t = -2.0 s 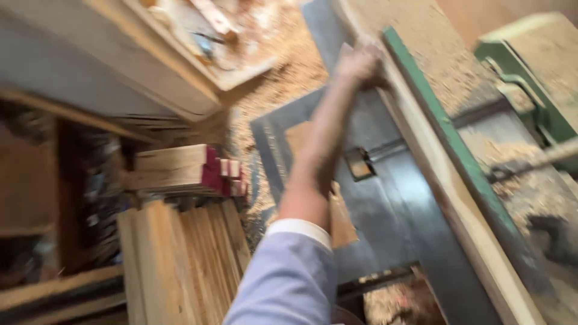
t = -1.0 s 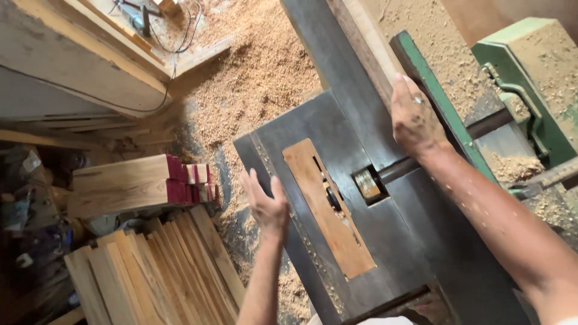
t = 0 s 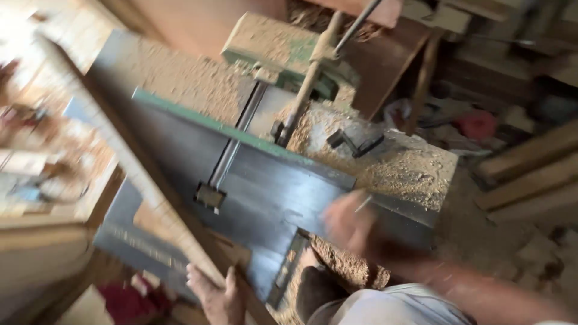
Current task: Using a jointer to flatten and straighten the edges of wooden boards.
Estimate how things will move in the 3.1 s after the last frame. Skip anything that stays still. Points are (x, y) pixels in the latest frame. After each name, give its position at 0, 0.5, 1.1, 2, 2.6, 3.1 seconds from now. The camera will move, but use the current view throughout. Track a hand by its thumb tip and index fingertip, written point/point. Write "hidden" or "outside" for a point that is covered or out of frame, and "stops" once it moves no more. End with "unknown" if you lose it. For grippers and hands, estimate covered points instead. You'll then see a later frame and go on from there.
long wooden board: (149, 181) (196, 209) (201, 202) (199, 213) (200, 208) (197, 202)
black crank handle: (354, 146) (403, 189) (395, 230) (390, 230) (393, 248) (389, 234)
left hand: (231, 267)/(190, 264) (262, 286)/(219, 282) (259, 278)/(217, 276) (266, 288)/(221, 287) (266, 281)/(223, 280) (265, 280)/(221, 279)
right hand: (326, 231)/(322, 217) (420, 192)/(417, 192) (421, 240)/(424, 237) (394, 228)/(390, 230) (400, 252)/(399, 256) (393, 238)/(397, 225)

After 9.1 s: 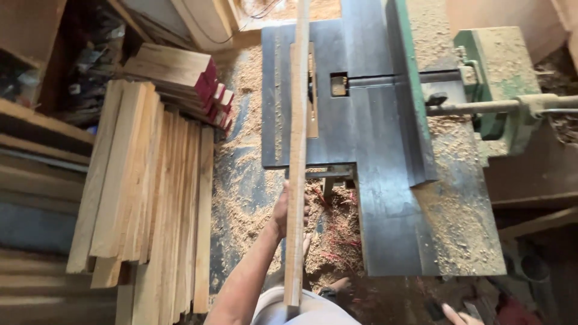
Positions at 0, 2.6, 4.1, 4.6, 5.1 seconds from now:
long wooden board: (298, 144) (408, 235) (382, 125) (382, 84) (388, 81)
black crank handle: (437, 311) (450, 177) stops
left hand: (283, 182)/(305, 194) (405, 230)/(404, 163) (376, 104)/(378, 49) (371, 56)/(375, 10) (372, 35)/(370, 2)

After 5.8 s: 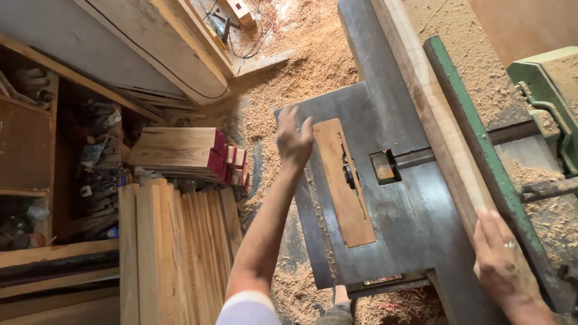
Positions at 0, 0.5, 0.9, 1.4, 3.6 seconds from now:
long wooden board: (424, 90) (405, 55) (399, 38) (391, 21) outside
left hand: (309, 121)/(294, 108) (300, 159)/(283, 157) (301, 156)/(283, 154) (300, 155)/(282, 153) outside
right hand: (488, 244)/(480, 219) (456, 176)/(451, 155) (443, 143)/(438, 122) (426, 107)/(422, 87) unknown

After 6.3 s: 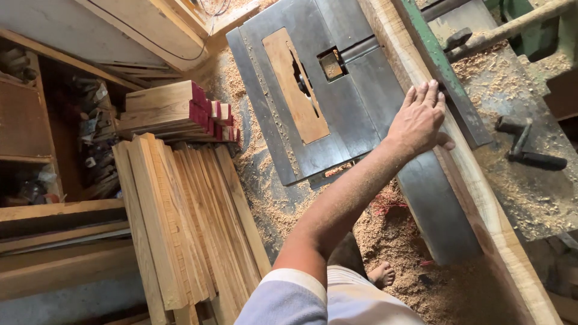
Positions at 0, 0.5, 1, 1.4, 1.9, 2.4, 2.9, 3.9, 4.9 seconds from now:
long wooden board: (447, 144) (424, 100) (418, 75) (410, 70) (392, 53) (383, 23) outside outside (433, 92)
left hand: (452, 152)/(438, 91) (433, 115)/(420, 57) (408, 64)/(399, 10) (389, 30)/outside outside unknown

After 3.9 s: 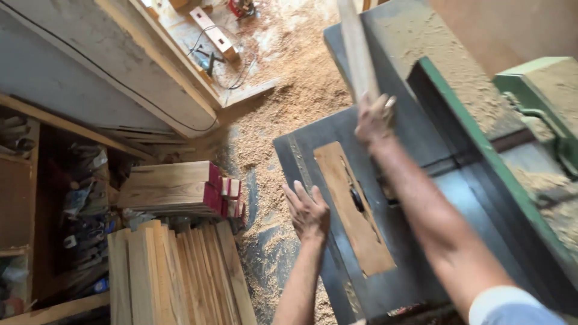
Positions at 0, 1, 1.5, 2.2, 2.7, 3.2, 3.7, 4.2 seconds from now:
long wooden board: (355, 41) (527, 260) (489, 194) (459, 89) (426, 49) (401, 43) (377, 15) (393, 102)
left hand: (316, 187)/(295, 180) outside/(531, 295) (515, 236)/(485, 221) (465, 132)/(446, 132) (441, 97)/(419, 93) (314, 177)/(296, 166) (315, 199)/(289, 190) (323, 198)/(307, 188)
right hand: (367, 116)/(368, 92) outside outside (545, 269)/(542, 244) (499, 202)/(497, 186) (456, 153)/(451, 137) (401, 93)/(403, 73) (415, 252)/(417, 233)

